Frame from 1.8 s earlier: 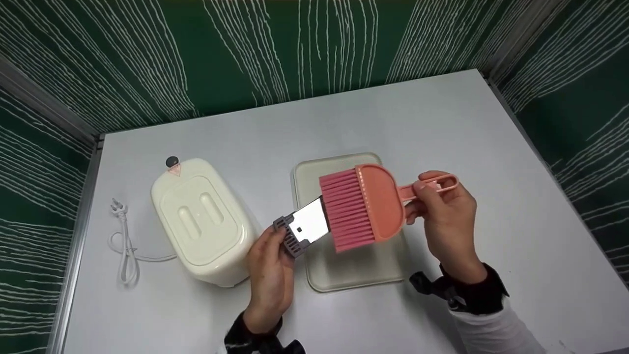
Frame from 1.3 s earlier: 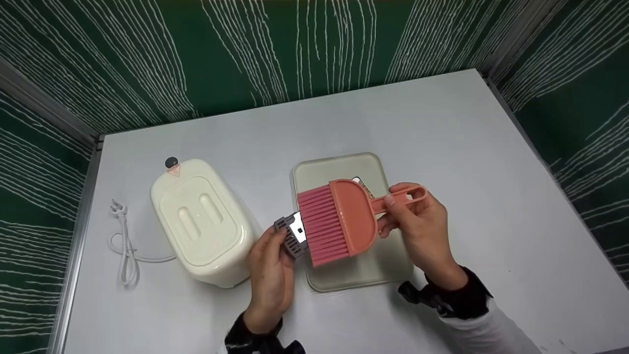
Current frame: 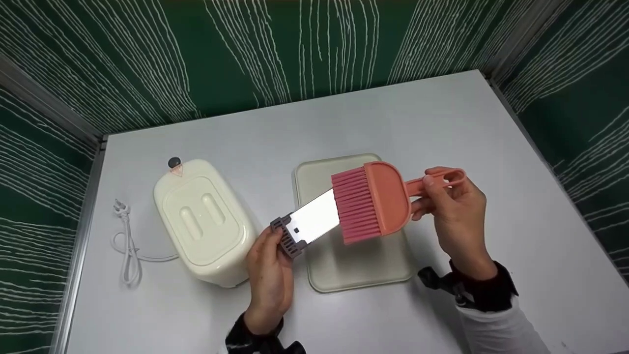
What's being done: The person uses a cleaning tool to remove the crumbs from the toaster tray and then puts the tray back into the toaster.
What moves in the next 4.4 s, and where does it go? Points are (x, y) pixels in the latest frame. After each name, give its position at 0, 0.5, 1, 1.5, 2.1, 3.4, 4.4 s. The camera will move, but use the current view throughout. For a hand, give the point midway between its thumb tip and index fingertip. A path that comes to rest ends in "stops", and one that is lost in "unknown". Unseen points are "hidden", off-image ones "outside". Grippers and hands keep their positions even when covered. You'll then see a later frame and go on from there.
pink hand brush: (387, 198) (400, 193) (408, 191) (416, 188) (401, 190) (360, 214) (388, 197)
metal crumb tray with gray handle: (316, 217) (316, 216) (316, 216) (315, 215) (314, 217) (303, 229) (313, 219)
right hand: (437, 175) (450, 170) (459, 167) (468, 164) (456, 169) (410, 191) (439, 175)

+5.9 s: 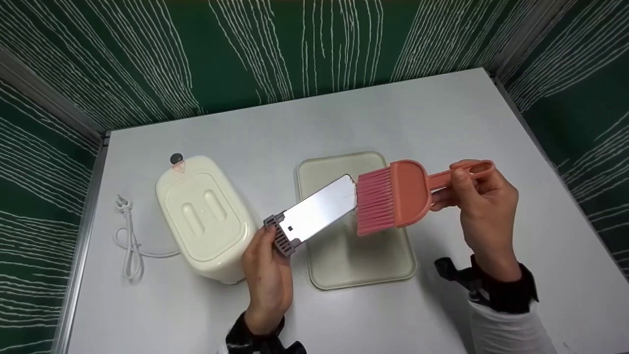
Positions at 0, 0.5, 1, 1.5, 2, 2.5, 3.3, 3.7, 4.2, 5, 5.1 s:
pink hand brush: (411, 193) (416, 194) (419, 187) (375, 205) (350, 218) (352, 220) (374, 208) (387, 199) (401, 192) (411, 191) (413, 191)
metal crumb tray with gray handle: (313, 213) (314, 212) (314, 211) (308, 222) (292, 233) (294, 235) (311, 227) (317, 221) (317, 219) stops
left hand: (290, 220) (288, 219) (289, 219) (297, 221) (300, 220) (303, 222) (298, 220) (295, 219) (294, 219) (290, 218) (288, 219)
right hand: (465, 168) (472, 169) (480, 167) (430, 183) (404, 196) (400, 200) (422, 186) (438, 179) (452, 173) (464, 172) (465, 172)

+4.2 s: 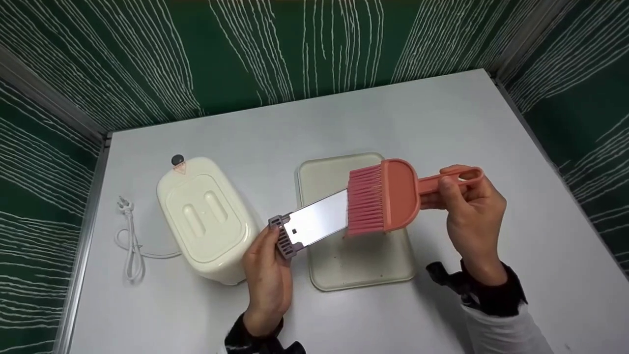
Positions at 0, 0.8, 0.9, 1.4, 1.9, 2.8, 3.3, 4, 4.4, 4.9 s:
pink hand brush: (401, 194) (412, 192) (414, 193) (419, 196) (423, 190) (356, 222) (361, 220) (380, 210) (391, 204) (398, 199)
metal crumb tray with gray handle: (317, 220) (315, 217) (315, 217) (316, 213) (316, 215) (299, 241) (304, 239) (315, 230) (319, 225) (318, 224)
left hand: (295, 220) (290, 220) (289, 220) (287, 220) (290, 220) (311, 225) (309, 225) (301, 223) (297, 221) (295, 221)
right hand: (452, 175) (465, 173) (466, 173) (474, 173) (484, 172) (407, 200) (410, 200) (429, 191) (441, 184) (447, 180)

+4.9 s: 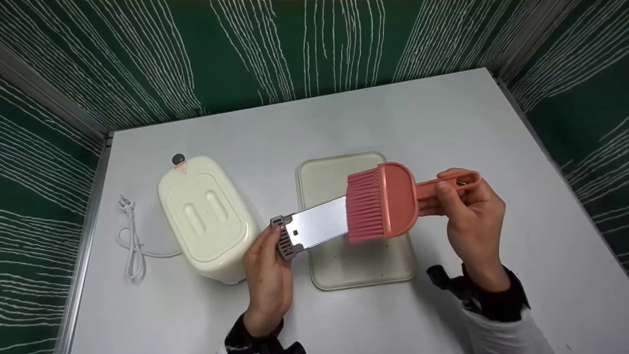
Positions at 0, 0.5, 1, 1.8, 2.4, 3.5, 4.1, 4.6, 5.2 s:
pink hand brush: (399, 199) (405, 196) (407, 193) (412, 196) (418, 197) (361, 223) (379, 219) (393, 211) (403, 204)
metal crumb tray with gray handle: (318, 223) (317, 222) (317, 220) (315, 218) (316, 216) (304, 237) (316, 231) (321, 224) (317, 222)
right hand: (448, 180) (454, 178) (457, 176) (461, 177) (470, 176) (412, 199) (431, 194) (447, 186) (458, 178)

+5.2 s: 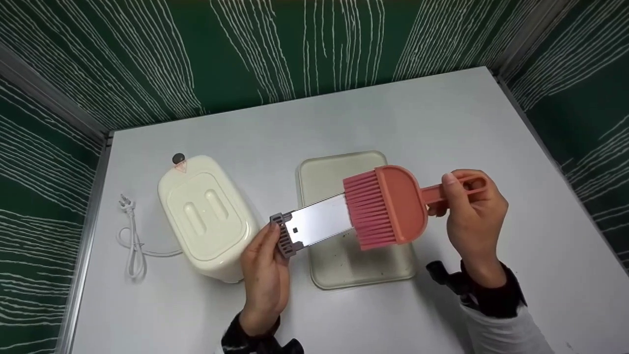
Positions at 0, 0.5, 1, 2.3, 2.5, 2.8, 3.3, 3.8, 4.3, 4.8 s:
pink hand brush: (403, 203) (417, 195) (420, 198) (366, 208) (356, 215) (356, 216) (366, 213) (379, 205) (400, 196) (412, 190)
metal crumb tray with gray handle: (317, 221) (317, 219) (317, 217) (304, 226) (299, 232) (299, 234) (307, 230) (314, 224) (318, 221) (315, 219)
right hand: (457, 177) (474, 170) (477, 170) (421, 190) (411, 195) (409, 197) (419, 195) (432, 186) (452, 177) (468, 171)

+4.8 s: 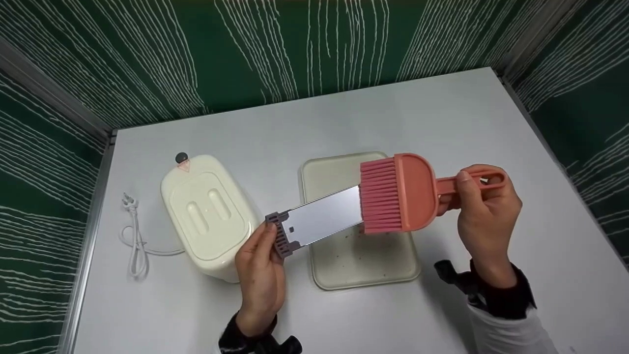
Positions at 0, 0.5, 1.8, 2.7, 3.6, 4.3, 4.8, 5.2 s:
pink hand brush: (416, 192) (416, 195) (396, 204) (367, 216) (389, 202) (413, 192) (423, 192) (424, 195)
metal crumb tray with gray handle: (317, 219) (315, 217) (318, 221) (308, 234) (317, 223) (318, 220) stops
left hand: (289, 218) (286, 217) (295, 220) (309, 222) (294, 219) (291, 218) stops
right hand: (473, 173) (473, 175) (456, 185) (419, 197) (445, 185) (471, 176) (483, 173) (482, 175)

